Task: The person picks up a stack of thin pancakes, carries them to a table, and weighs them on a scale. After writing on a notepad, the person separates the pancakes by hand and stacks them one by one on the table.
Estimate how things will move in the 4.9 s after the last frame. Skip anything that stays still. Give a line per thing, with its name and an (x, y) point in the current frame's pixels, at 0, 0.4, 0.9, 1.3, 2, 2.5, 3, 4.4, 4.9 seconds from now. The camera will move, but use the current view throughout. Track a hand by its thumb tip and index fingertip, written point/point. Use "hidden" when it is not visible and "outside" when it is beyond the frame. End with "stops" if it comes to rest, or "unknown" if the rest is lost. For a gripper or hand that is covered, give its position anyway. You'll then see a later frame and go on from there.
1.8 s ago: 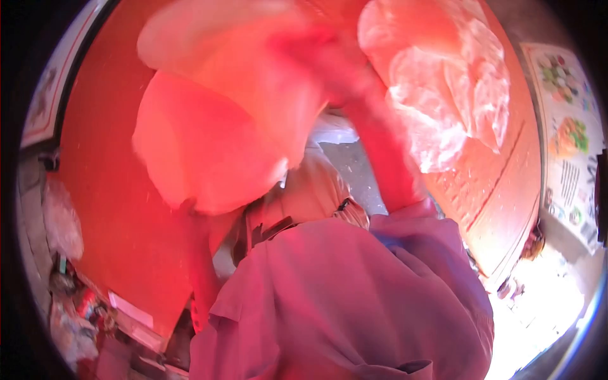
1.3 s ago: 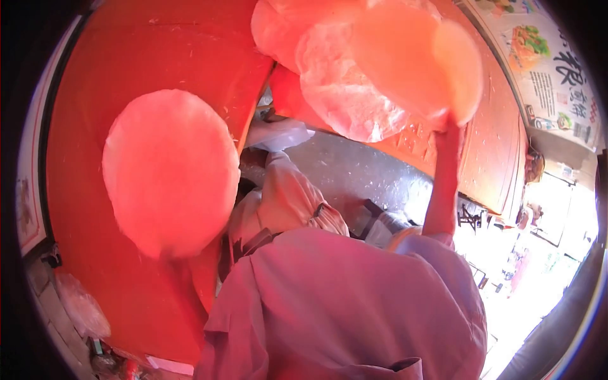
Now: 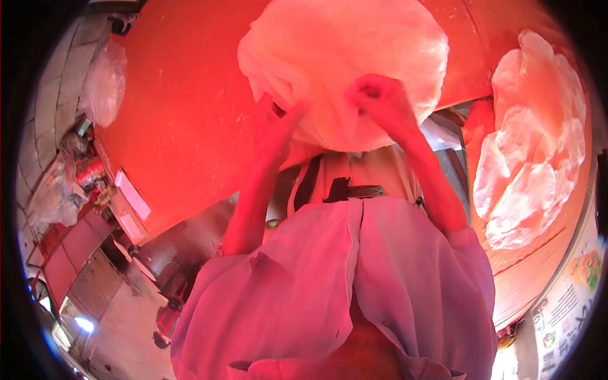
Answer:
stack of thin pancakes: (342, 68) (351, 68) (345, 61) (366, 57) (359, 61) (353, 64) (351, 68) (323, 55) (357, 60)
thin round pancake: (344, 66) (342, 60) (498, 48) (520, 72) stops
thin round pancake: hidden hidden hidden hidden hidden hidden (350, 63) (578, 215) (582, 187)
left hand: (309, 102)/(299, 92) (301, 114)/(295, 104) (280, 119)/(274, 102) (297, 104)/(283, 82) (327, 95)/(314, 86) (313, 98)/(304, 91) (307, 103)/(297, 95) (273, 110)/(276, 108) (301, 109)/(307, 100)

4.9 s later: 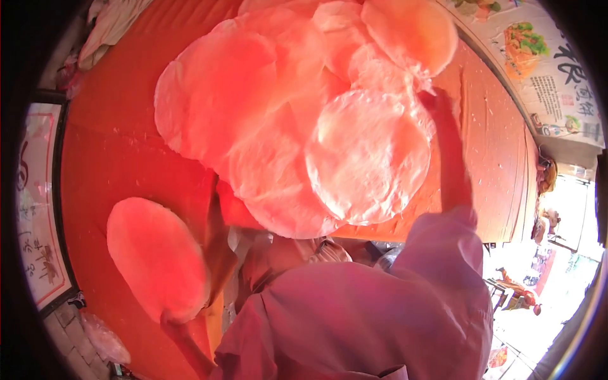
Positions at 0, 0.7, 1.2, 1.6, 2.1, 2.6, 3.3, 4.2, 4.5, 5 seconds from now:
stack of thin pancakes: (159, 259) (146, 280) (153, 276) (166, 266) (162, 260) (149, 292) (148, 286) (156, 271) (156, 257) (164, 253)
thin round pancake: hidden hidden (159, 254) (123, 222) (262, 131) (243, 143) stops
thin round pancake: hidden hidden hidden hidden hidden hidden hidden (158, 260) (156, 252) (201, 100)
left hand: (163, 314)/(164, 304) (151, 307)/(146, 299) (159, 311)/(159, 305) (164, 310)/(161, 301) (163, 315)/(159, 305) (155, 314)/(149, 303) (158, 309)/(159, 311) (173, 310)/(171, 305) (168, 309)/(168, 304) (168, 306)/(168, 300)
right hand: (432, 84)/(427, 85) (162, 302)/(157, 290) (164, 293)/(163, 285) (128, 251)/(132, 247) (316, 165)/(321, 162) (165, 310)/(158, 294) (164, 303)/(160, 295) (170, 308)/(170, 301) (172, 309)/(171, 301) (241, 46)/(232, 34)

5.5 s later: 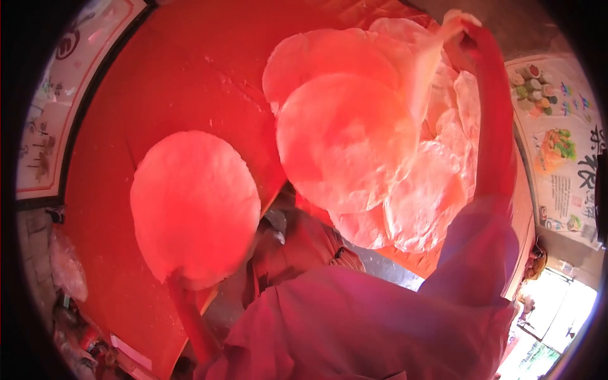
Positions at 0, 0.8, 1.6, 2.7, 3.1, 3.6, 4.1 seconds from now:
stack of thin pancakes: (195, 209) (192, 205) (185, 220) (193, 212) (187, 214) (186, 218) (194, 212)
thin round pancake: (423, 81) (366, 19) (366, 19) hidden hidden hidden hidden
thin round pancake: hidden hidden (178, 220) (350, 19) hidden hidden hidden
thin round pancake: hidden hidden hidden hidden hidden (193, 199) (304, 94)
left hand: (175, 270)/(174, 263) (171, 264)/(160, 254) (181, 267)/(177, 263) (180, 275)/(170, 264) (179, 261)/(168, 250) (184, 273)/(174, 262) (181, 274)/(178, 263)
right hand: (469, 24)/(463, 16) (193, 260)/(191, 251) (182, 252)/(190, 251) (413, 26)/(409, 24) (197, 252)/(192, 230) (187, 246)/(188, 239) (400, 102)/(393, 95)

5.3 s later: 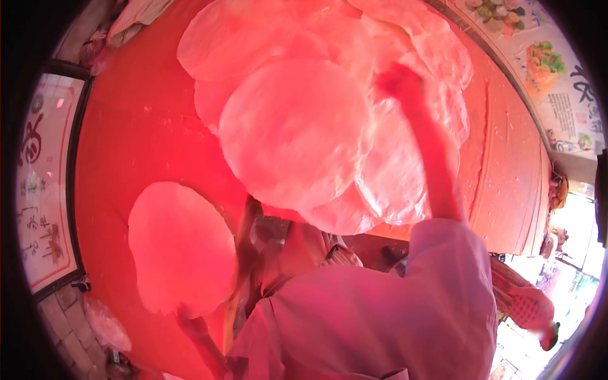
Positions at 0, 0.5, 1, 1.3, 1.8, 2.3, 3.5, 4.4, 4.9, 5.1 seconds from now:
stack of thin pancakes: (182, 249) (177, 262) (176, 262) (172, 269) (171, 274) (170, 272) (182, 249) (182, 256) stops
thin round pancake: hidden hidden hidden hidden (189, 243) (189, 243) (239, 101) (252, 138) stops
thin round pancake: hidden hidden hidden hidden hidden hidden hidden (177, 259) (154, 277) (183, 249)
left hand: (180, 307)/(173, 295) (182, 297)/(171, 284) (190, 304)/(187, 300) (182, 307)/(181, 301) (177, 302)/(175, 295) (178, 299)/(178, 294) (195, 303)/(190, 292) (187, 305)/(185, 295) (200, 308)/(190, 301) (202, 310)/(195, 304)
right hand: (395, 72)/(386, 66) (197, 279)/(191, 262) (198, 283)/(192, 277) (194, 288)/(193, 280) (195, 296)/(190, 285) (188, 296)/(183, 285) (290, 62)/(288, 60) (202, 298)/(193, 278) (179, 255)/(180, 253) (275, 199)/(268, 192)

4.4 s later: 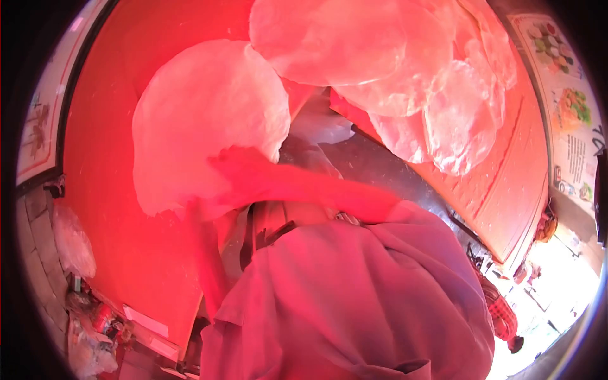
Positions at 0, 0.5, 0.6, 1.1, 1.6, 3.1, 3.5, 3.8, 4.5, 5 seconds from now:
stack of thin pancakes: (211, 128) (204, 144) (208, 137) (209, 138) (206, 137) (202, 142) (207, 136) (206, 141) (191, 157) (173, 174)
thin round pancake: (459, 119) (459, 119) (459, 119) (463, 141) (468, 153) stops
thin round pancake: (211, 123) (213, 86) (333, 35) (441, 94) (441, 94) (441, 94) hidden hidden hidden hidden
thin round pancake: hidden hidden hidden hidden hidden (168, 94) (402, 27) (382, 34) hidden hidden
left hand: (190, 202)/(189, 189) (202, 212)/(192, 201) (206, 215)/(200, 204) (207, 212)/(198, 200) (201, 209)/(194, 200) (180, 201)/(193, 186) (175, 222)/(179, 215) (176, 215)/(184, 209) (169, 219)/(180, 209) (156, 216)/(164, 198)
right hand: (224, 187)/(220, 157) (258, 80)/(257, 82) (432, 55)/(422, 49) (476, 177)/(474, 176) (451, 125)/(457, 119) (207, 118)/(211, 107) (464, 72)/(458, 73) (434, 118)/(429, 128) (213, 220)/(193, 200) (204, 212)/(194, 191)

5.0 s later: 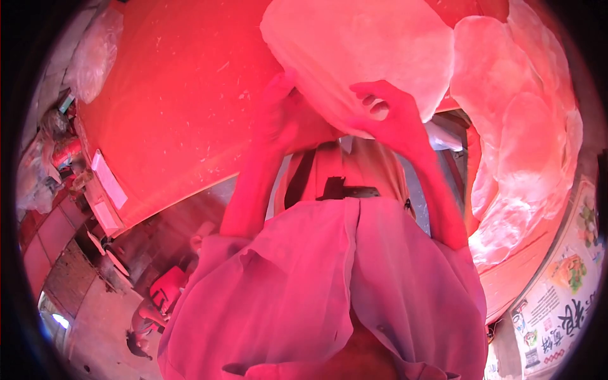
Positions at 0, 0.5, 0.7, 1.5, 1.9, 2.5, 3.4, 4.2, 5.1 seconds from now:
stack of thin pancakes: (359, 55) (364, 53) (364, 53) (324, 63) (322, 61) (313, 59) (327, 64) (336, 59) (330, 58)
thin round pancake: (359, 52) (356, 49) (368, 43) (502, 63) (502, 63) (502, 63) (502, 63) hidden hidden
left hand: (290, 71)/(304, 63) (299, 87)/(301, 75) (303, 90)/(299, 78) (243, 111)/(252, 96) (260, 104)/(267, 96) (256, 109)/(266, 97) (247, 111)/(265, 95) (301, 88)/(293, 66) (278, 111)/(272, 89)
right hand: (354, 117)/(358, 89) (348, 107)/(352, 101) (383, 75)/(385, 77) (517, 106)/(526, 108) (540, 195)/(537, 201) unknown

